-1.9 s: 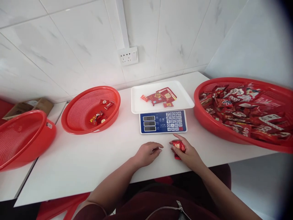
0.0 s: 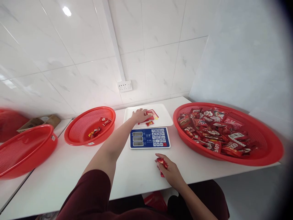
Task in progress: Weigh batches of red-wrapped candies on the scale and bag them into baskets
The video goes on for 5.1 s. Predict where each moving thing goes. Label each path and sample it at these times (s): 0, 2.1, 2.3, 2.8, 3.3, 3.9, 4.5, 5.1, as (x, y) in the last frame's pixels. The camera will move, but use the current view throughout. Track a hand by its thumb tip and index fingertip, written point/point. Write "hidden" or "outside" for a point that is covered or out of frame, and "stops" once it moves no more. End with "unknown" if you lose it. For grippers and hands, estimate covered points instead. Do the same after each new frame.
red plastic basket: (90, 126) hidden (87, 120) (65, 126) (51, 138) (26, 158) stops
red plastic basket: (25, 151) hidden (54, 174) (69, 171) (89, 134) stops
red and yellow candy packet: (141, 116) (141, 116) (141, 116) (141, 116) (141, 116) (141, 116) (114, 113) (102, 132)

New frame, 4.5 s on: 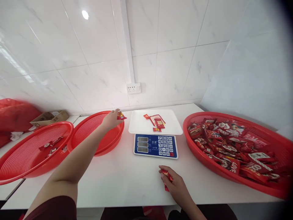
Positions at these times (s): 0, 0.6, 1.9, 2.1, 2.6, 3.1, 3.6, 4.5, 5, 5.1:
red candy packet with lettering: (166, 177) (167, 177) (167, 176) (166, 176) (167, 176) (167, 177) (166, 177) (167, 177) (171, 160) (173, 145)
red and yellow candy packet: (121, 116) (108, 132) stops
handful of red candy packets: (157, 121) (159, 122) (159, 120) (158, 121) (159, 120) (155, 122) (128, 112) (114, 131) (104, 143) (104, 143)
small red and orange candy: (157, 130) (157, 130) (157, 130) (157, 130) (157, 130) (157, 130) (157, 130) (135, 119) hidden hidden
left hand: (125, 120)/(121, 111) (160, 133)/(162, 119) (164, 120)/(159, 114) (167, 121)/(160, 116) (168, 122)/(162, 115) (161, 121)/(159, 114) (132, 111)/(131, 105) (134, 121)/(138, 118) (142, 160)/(147, 158) (148, 166)/(154, 166)
right hand: (162, 173)/(158, 168) (163, 173)/(159, 168) (163, 173)/(159, 168) (163, 173)/(159, 168) (163, 173)/(159, 168) (163, 173)/(159, 168) (163, 174)/(159, 169) (162, 175)/(159, 170) (167, 158)/(167, 151) (166, 142)/(167, 135)

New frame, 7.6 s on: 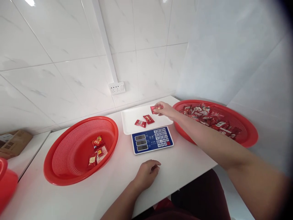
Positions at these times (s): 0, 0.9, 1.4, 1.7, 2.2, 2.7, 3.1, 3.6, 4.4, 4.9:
red and gold striped packet: hidden hidden (177, 107) (159, 114) (150, 115) stops
right hand: (154, 111)/(155, 107) (188, 120)/(179, 114) (180, 105)/(181, 104) (161, 111)/(162, 110) (179, 108)/(176, 106) (212, 127)/(208, 126) (206, 130)/(202, 127) (202, 125)/(200, 121) (196, 130)/(194, 127) (189, 126)/(189, 127)

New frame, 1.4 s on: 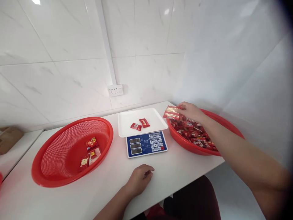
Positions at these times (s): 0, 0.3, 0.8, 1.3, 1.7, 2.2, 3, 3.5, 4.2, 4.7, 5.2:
red and gold striped packet: (172, 112) (155, 118) (146, 119) stops
small dark red candy packet: hidden hidden hidden hidden hidden hidden hidden hidden (185, 119) (148, 122) (148, 127)
right hand: (175, 111)/(176, 110) (157, 116)/(158, 115) (173, 114)/(171, 112) (204, 134)/(200, 133) (199, 136)/(195, 133) (195, 132)/(193, 128) (189, 136)/(188, 133) (183, 132)/(183, 133) (183, 122)/(183, 119) (145, 123)/(144, 119) (150, 120)/(147, 114)

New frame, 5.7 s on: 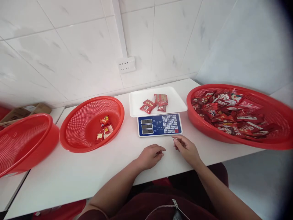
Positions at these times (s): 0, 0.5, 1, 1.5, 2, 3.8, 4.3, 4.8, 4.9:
right hand: (175, 140)/(172, 138) (171, 143)/(167, 141) (171, 143)/(167, 142) (167, 129)/(163, 127) (146, 102)/(146, 101) (203, 108)/(204, 112) unknown

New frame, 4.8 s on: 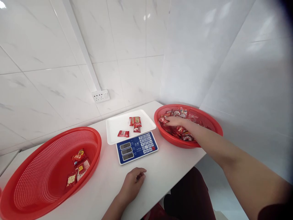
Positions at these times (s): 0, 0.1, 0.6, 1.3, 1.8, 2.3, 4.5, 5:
red plastic basket: outside outside outside outside outside outside hidden (73, 199)
red plastic basket: (52, 172) (52, 172) (52, 172) (52, 172) (52, 172) (52, 172) hidden (25, 158)
red candy with white spots: (164, 119) (164, 118) (162, 110) (127, 130) stops
right hand: (178, 134)/(176, 132) (172, 127)/(172, 128) (159, 115)/(165, 121) (137, 130)/(146, 135) (153, 166)/(154, 169) (180, 131)/(166, 129) (153, 169)/(148, 167) (153, 169)/(149, 167)

